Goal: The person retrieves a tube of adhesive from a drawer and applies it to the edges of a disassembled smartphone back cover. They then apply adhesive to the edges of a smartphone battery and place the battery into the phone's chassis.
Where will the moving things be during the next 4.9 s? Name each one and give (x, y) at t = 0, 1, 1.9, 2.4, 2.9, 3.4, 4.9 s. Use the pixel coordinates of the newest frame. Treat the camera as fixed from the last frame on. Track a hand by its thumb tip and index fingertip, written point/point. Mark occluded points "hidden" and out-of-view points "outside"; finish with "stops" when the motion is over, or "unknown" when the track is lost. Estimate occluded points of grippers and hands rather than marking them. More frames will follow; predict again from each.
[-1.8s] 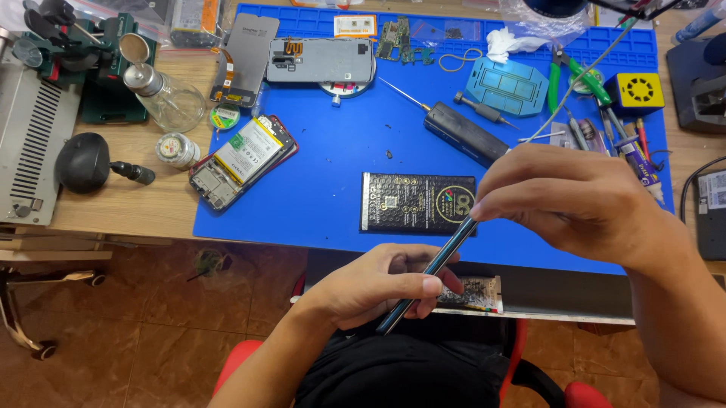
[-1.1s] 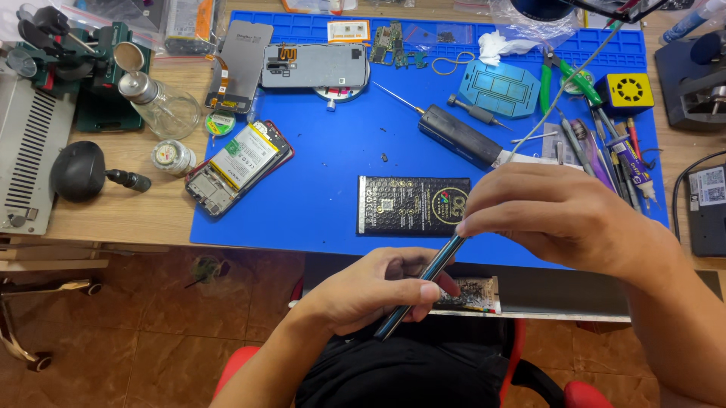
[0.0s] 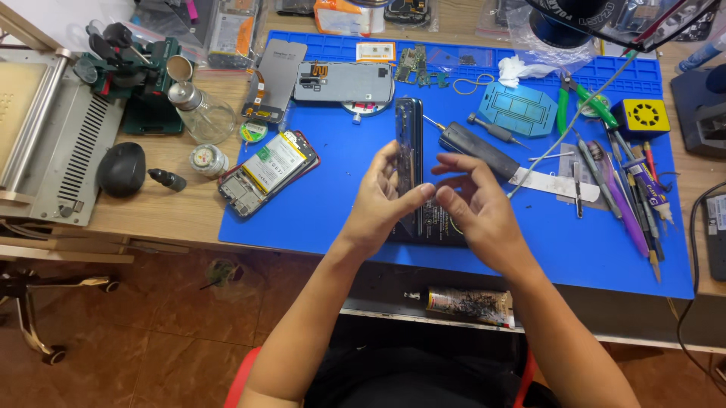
dark blue smartphone: (410, 159) (400, 148) (424, 163) (424, 167) (430, 174) (421, 165) (357, 163)
left hand: (434, 193)/(406, 144) (424, 196)/(398, 133) (436, 221)/(425, 143) (435, 224)/(416, 146) (442, 236)/(402, 133) (436, 177)/(421, 123) (304, 133)/(305, 124)
right hand: (440, 192)/(441, 155) (455, 197)/(469, 232) (432, 191)/(451, 130) (435, 206)/(473, 107) (423, 203)/(421, 142) (419, 210)/(413, 145) (409, 304)/(412, 297)

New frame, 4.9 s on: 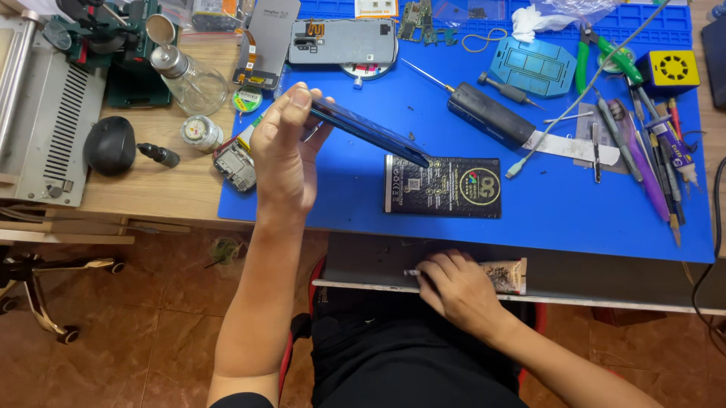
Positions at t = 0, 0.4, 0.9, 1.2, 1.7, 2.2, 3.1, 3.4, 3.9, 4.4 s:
dark blue smartphone: (363, 128) (345, 137) (354, 139) (367, 143) (370, 138) (356, 132) stops
yellow and silver adhesive tube: (490, 275) (493, 269) (526, 275) (562, 192) (497, 132) (405, 175) (389, 179) (390, 182) (392, 183) (397, 183)
left hand: (304, 95)/(304, 87) (274, 109)/(287, 102) (284, 115)/(291, 106) (301, 127)/(302, 118) (304, 129)/(309, 127) (297, 129)/(293, 125) (304, 134)/(288, 127) stops
right hand: (419, 276)/(422, 269) (414, 279)/(416, 258) (523, 306)/(547, 263) (584, 230)/(590, 193) (535, 152)/(519, 136) (428, 203)/(439, 171) (413, 201)/(419, 178) (413, 203)/(421, 182) (415, 204)/(423, 183) (422, 203)/(429, 183)

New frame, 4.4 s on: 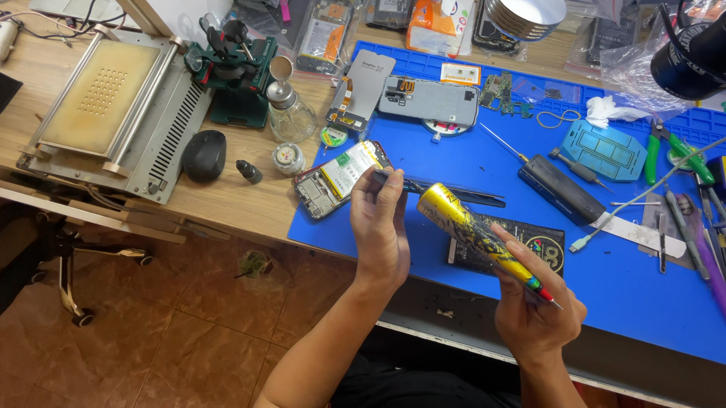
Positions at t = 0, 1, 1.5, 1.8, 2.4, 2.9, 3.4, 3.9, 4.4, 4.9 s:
dark blue smartphone: (440, 189) (437, 187) (435, 187) (435, 187) (431, 186) (428, 184) (423, 182) (418, 180) stops
yellow and silver adhesive tube: (481, 240) (490, 243) (494, 244) (497, 245) (501, 243) (509, 242) (516, 242) (523, 241) (530, 240) (536, 240)
left hand: (394, 179)/(376, 167) (393, 179)/(375, 168) (391, 178)/(375, 167) (389, 178)/(375, 168) (385, 176)/(370, 167) (380, 175)/(370, 166) (375, 171)/(367, 163) (368, 170)/(362, 164) (364, 168)/(360, 162) (359, 167)/(355, 163)
right hand: (505, 265)/(515, 247) (512, 267)/(522, 250) (516, 269)/(529, 252) (519, 269)/(531, 251) (526, 269)/(535, 252) (534, 268)/(544, 251) (539, 270)/(550, 251) (546, 274)/(561, 251) (552, 269)/(567, 249) (558, 268)/(571, 248)

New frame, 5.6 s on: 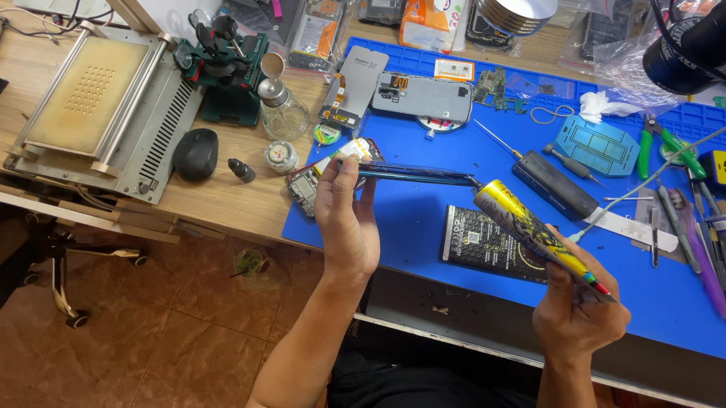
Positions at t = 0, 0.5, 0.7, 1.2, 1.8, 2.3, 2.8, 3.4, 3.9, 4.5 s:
dark blue smartphone: (406, 173) (407, 174) (407, 173) (416, 175) (512, 248) (517, 262) (522, 266) stops
yellow and silver adhesive tube: (540, 236) (545, 236) (545, 236) (636, 225) (714, 286) (665, 251) (600, 245) (591, 246) (580, 250) (576, 245)
left hand: (348, 165)/(344, 159) (346, 164)/(344, 161) (346, 164)/(345, 158) (346, 161)/(354, 150) (523, 326)/(543, 296) (518, 323)/(539, 330) (515, 321)/(543, 335) stops
right hand: (558, 264)/(575, 243) (563, 262)/(579, 244) (563, 264)/(581, 244) (656, 258)/(635, 237) outside (724, 228)/(671, 212) (630, 222)/(611, 202) (616, 223)/(601, 204) (590, 224)/(580, 212) (583, 216)/(577, 197)

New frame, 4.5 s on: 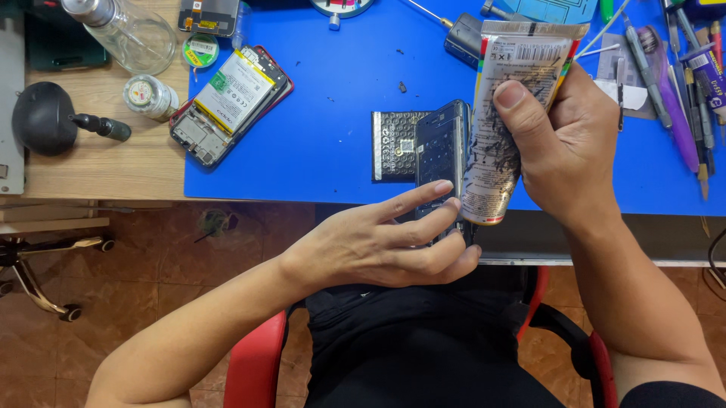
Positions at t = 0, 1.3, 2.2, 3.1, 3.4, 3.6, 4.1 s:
yellow and silver adhesive tube: (508, 127) (497, 99) (496, 76) (489, 50) (489, 39) (488, 33) (483, 19)
right hand: (510, 84)/(507, 61) (494, 59)/(492, 55) (493, 33)/(491, 28) (485, 5)/(482, 6) outside outside outside

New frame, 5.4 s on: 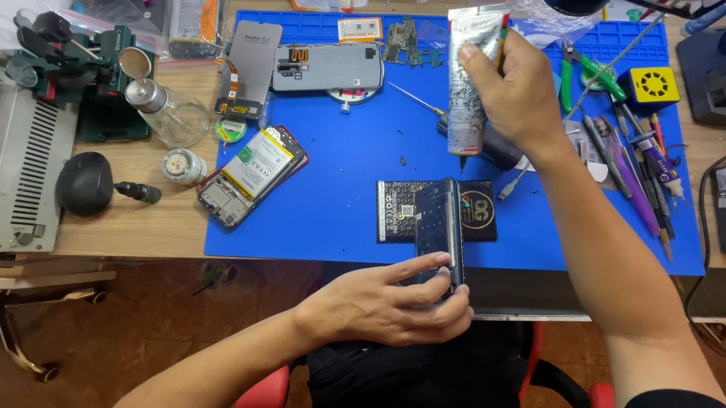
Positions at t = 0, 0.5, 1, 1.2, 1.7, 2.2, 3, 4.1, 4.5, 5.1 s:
dark blue smartphone: (439, 236) (434, 201) (384, 164) (374, 168) (348, 174) (295, 149) (323, 157) stops
yellow and silver adhesive tube: (472, 82) (596, 161) (594, 176) (560, 193) (531, 202) (516, 179) (483, 159) stops
left hand: (441, 303)/(472, 306) (456, 248)/(444, 157) (415, 182)/(389, 102) (402, 182)/(371, 103) (322, 136)/(303, 94) (194, 136)/(247, 138) (239, 165)/(284, 157) stops
right hand: (469, 50)/(483, 70) (639, 132)/(631, 105) (627, 198)/(586, 159) (591, 219)/(588, 193) (550, 238)/(538, 201) (555, 198)/(536, 173) (522, 164)/(518, 153) (517, 162)/(513, 153) stops

